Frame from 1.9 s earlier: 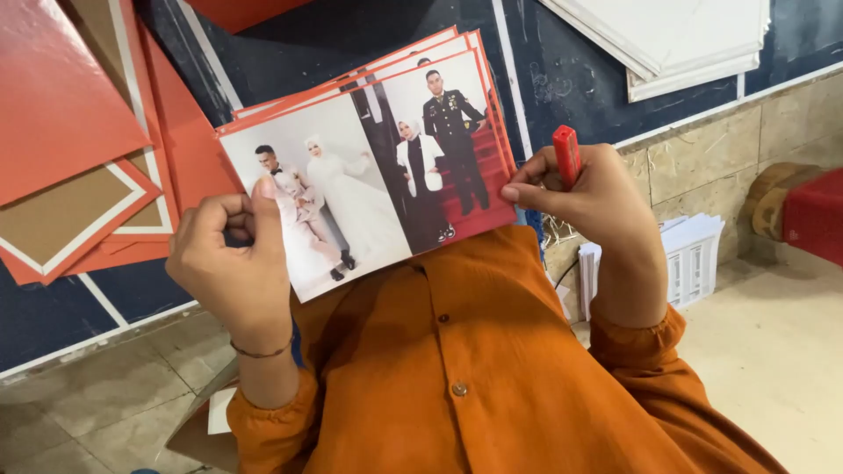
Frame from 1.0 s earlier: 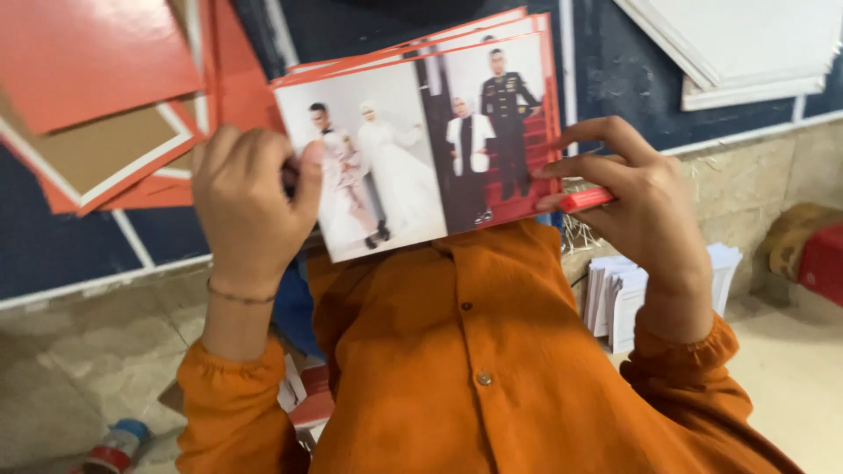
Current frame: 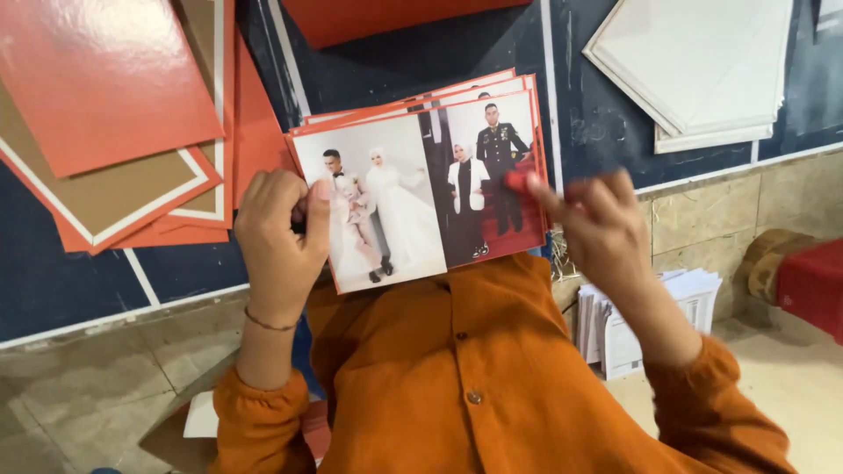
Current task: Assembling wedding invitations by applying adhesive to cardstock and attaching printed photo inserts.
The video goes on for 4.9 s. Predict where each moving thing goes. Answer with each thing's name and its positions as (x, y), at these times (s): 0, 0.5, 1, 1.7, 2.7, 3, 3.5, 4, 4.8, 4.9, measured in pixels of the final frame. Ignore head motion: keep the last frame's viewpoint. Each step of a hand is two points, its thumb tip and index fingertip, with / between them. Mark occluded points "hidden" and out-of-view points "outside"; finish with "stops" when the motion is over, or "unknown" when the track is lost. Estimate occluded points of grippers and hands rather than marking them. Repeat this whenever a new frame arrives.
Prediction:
red stick-shaped smoothing tool: (529, 183) (473, 189) (282, 142) (336, 312) (774, 197) (327, 199) (422, 149) (497, 221) (503, 232) (544, 225)
left hand: (326, 179)/(308, 217) (331, 187)/(310, 209) (368, 264)/(324, 239) (276, 264)/(246, 240) (318, 284)/(308, 286) (325, 279)/(317, 279) (326, 276)/(316, 277) (326, 276)/(317, 273) (340, 274)/(316, 264) (342, 270)/(318, 256)
right hand: (564, 201)/(530, 184) (502, 201)/(476, 192) (325, 143)/(275, 125) (387, 305)/(332, 303) (747, 164)/(795, 148) (376, 218)/(337, 181) (442, 183)/(424, 134) (505, 245)/(509, 214) (525, 269)/(520, 241) (547, 262)/(548, 229)

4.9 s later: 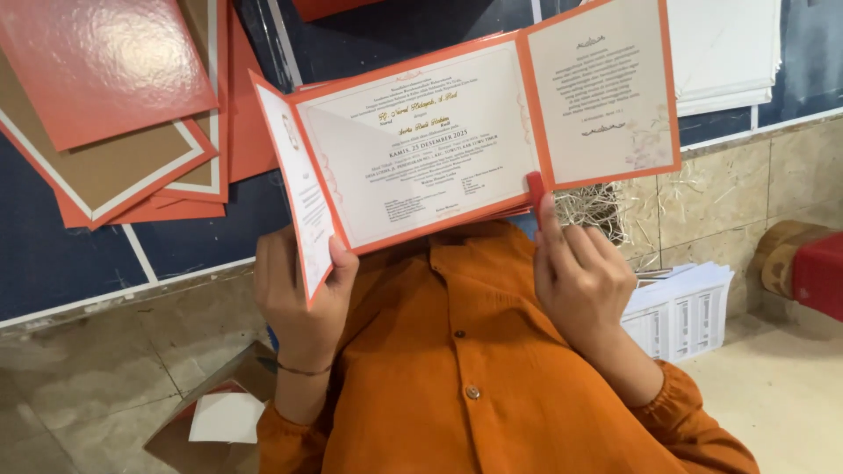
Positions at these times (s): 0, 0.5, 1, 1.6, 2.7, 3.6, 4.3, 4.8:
red stick-shaped smoothing tool: (536, 194) (526, 202) (622, 177) (437, 171) (628, 19) outside outside (621, 283)
trifold wedding photo insert: (421, 145) (433, 139) (427, 141) (421, 154) (469, 62) (469, 62) hidden hidden
trifold wedding photo insert: (718, 39) (718, 39) (718, 39) (718, 39) (694, 3) (720, 4) (759, 31) (745, 52)
left hand: (337, 233)/(314, 220) (356, 208)/(355, 187) (394, 238)/(383, 188) outside (393, 245)/(429, 219) (414, 253)/(427, 211) (603, 188)/(616, 109) (624, 149)/(639, 147)
right hand: (541, 231)/(540, 197) (538, 240)/(531, 207) (629, 190)/(625, 169) (467, 189)/(439, 159) (604, 44)/(636, 20) outside (822, 76)/(828, 65) (646, 264)/(651, 220)

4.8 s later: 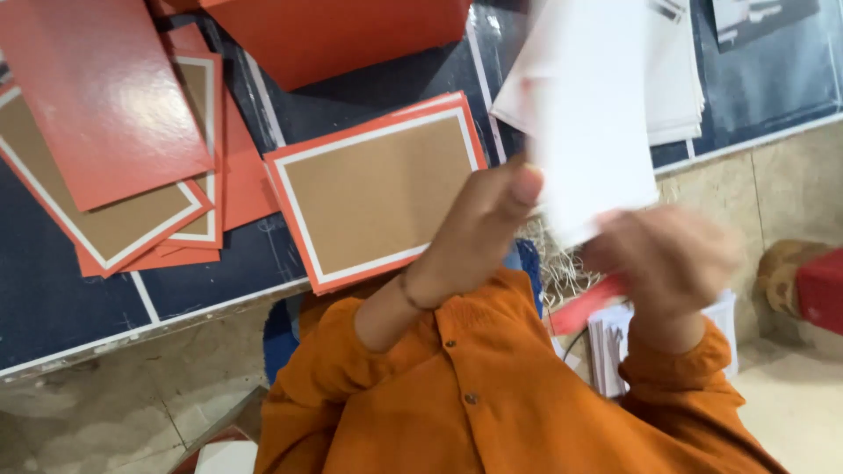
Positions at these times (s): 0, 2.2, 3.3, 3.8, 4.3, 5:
red stick-shaped smoothing tool: (587, 303) (813, 289) hidden (619, 173) (518, 213) (507, 194)
trifold wedding photo insert: (595, 118) (188, 250) (551, 239) (375, 125) (375, 117) (384, 102)
left hand: (550, 187)/(574, 184) (174, 329)/(168, 297) (416, 249)/(410, 188) (296, 237)/(325, 243) (325, 261)/(311, 269) (322, 257)/(311, 266)
right hand: (606, 284)/(609, 245) (800, 237)/(818, 238) (675, 228)/(680, 190) (547, 187)/(563, 170) (500, 204)/(503, 167) (490, 187)/(491, 158)

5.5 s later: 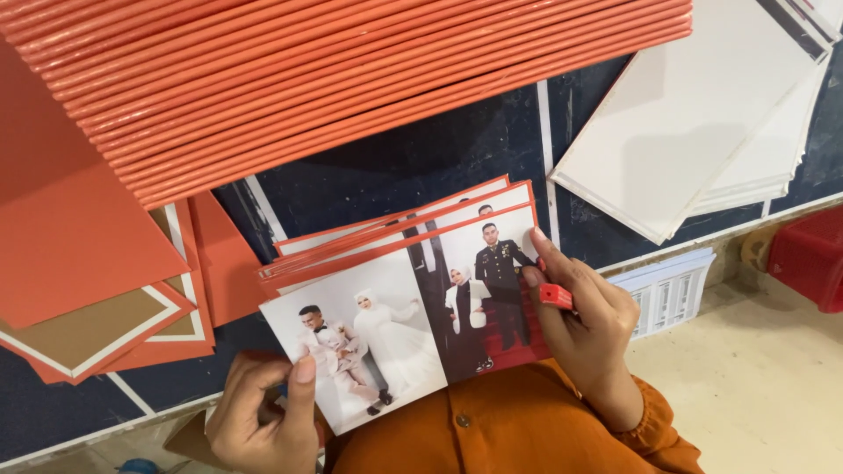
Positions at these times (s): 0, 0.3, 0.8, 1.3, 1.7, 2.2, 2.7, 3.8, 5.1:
red stick-shaped smoothing tool: (556, 298) (555, 295) (570, 292) (581, 286) (582, 284) (577, 295) (582, 287) (570, 290) (624, 298)
left hand: (311, 360)/(300, 379) (311, 357)/(296, 374) (320, 354)/(306, 370) (312, 347)/(304, 360) (321, 344)/(305, 360) (329, 347)/(308, 361) (327, 347)/(307, 359) (326, 347)/(308, 365) (306, 348)/(293, 369)
right hand: (529, 273)/(538, 238) (528, 273)/(538, 241) (539, 272)/(548, 241) (547, 269)/(553, 238) (546, 268)/(553, 236) (545, 272)/(549, 243) (548, 267)/(552, 239) (545, 272)/(547, 251) (559, 321)/(563, 298)

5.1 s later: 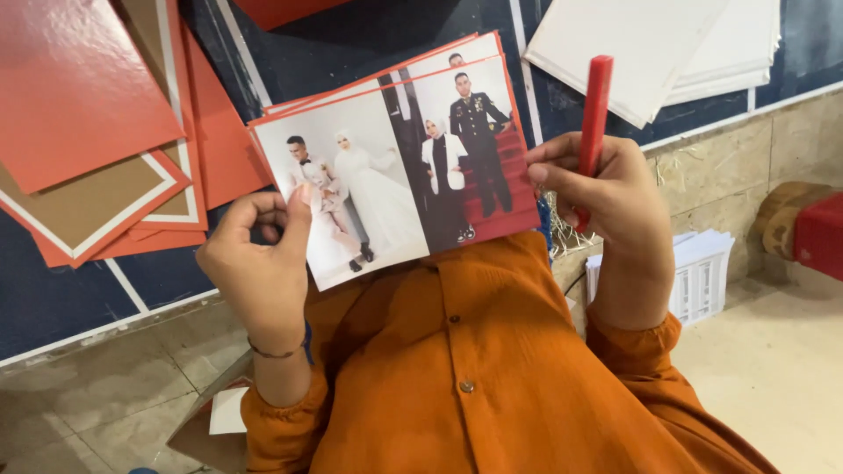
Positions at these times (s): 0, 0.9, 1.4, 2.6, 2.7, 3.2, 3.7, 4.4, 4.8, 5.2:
red stick-shaped smoothing tool: (591, 138) (556, 141) (540, 161) (535, 165) (535, 162) (515, 200) (472, 117) (292, 136) (333, 281) (475, 197)
trifold wedding photo insert: (400, 171) (397, 169) (386, 182) (390, 176) (388, 172) (397, 156) (394, 149) (353, 174) (359, 191) (377, 193)
left hand: (304, 189)/(292, 208) (304, 184)/(288, 206) (308, 172)/(278, 198) (305, 174)/(282, 210) (306, 172)/(285, 209) (315, 172)/(287, 212) (313, 173)/(287, 210) (344, 246)/(322, 255) (269, 233)/(262, 236) (400, 254)/(325, 179)
right hand: (536, 174)/(539, 157) (513, 192)/(541, 188) (518, 180)/(528, 155) (518, 181)/(538, 175) (517, 180)/(539, 174) (536, 193)/(514, 174) (495, 120)/(467, 99) (338, 136)/(282, 121) (379, 270)/(330, 270) (486, 205)/(477, 172)

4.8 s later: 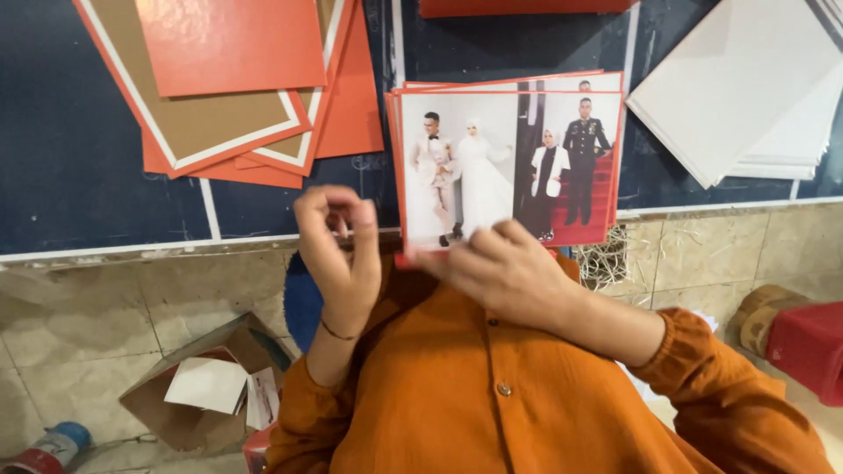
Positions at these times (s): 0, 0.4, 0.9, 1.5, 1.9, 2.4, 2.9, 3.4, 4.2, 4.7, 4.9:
red stick-shaped smoothing tool: (411, 261) (552, 216) (594, 238) (481, 230) (467, 214) (602, 79) (767, 156) (528, 194) (647, 124) outside (575, 316)
trifold wedding photo insert: (510, 171) (508, 181) (512, 186) (518, 165) (518, 159) (507, 161) (534, 165) (538, 183) (567, 171) hidden hidden
orange-bordered brown cardstock cover: hidden hidden hidden hidden hidden hidden hidden hidden (592, 36) (506, 152) (494, 168)
trifold wedding photo insert: (724, 86) (724, 86) (724, 86) (724, 86) (724, 86) (724, 86) (724, 86) (724, 86) (746, 83) outside (611, 146)
left hand: (371, 200)/(359, 202) (478, 250)/(443, 162) (348, 241)/(343, 242) (401, 240)/(375, 240) (405, 232)/(390, 226) (400, 234)/(384, 228) (485, 259)/(444, 174) outside (485, 84)/(553, 32) (511, 272)/(498, 183) (530, 227)/(560, 186)
right hand: (457, 261)/(412, 250) (556, 226)/(564, 193) (610, 230)/(644, 173) (513, 257)/(504, 220) (497, 243)/(490, 206) (587, 108)/(615, 55) (770, 165)/(742, 153) (553, 220)/(532, 198) (653, 137)/(671, 119) outside (601, 252)/(596, 238)

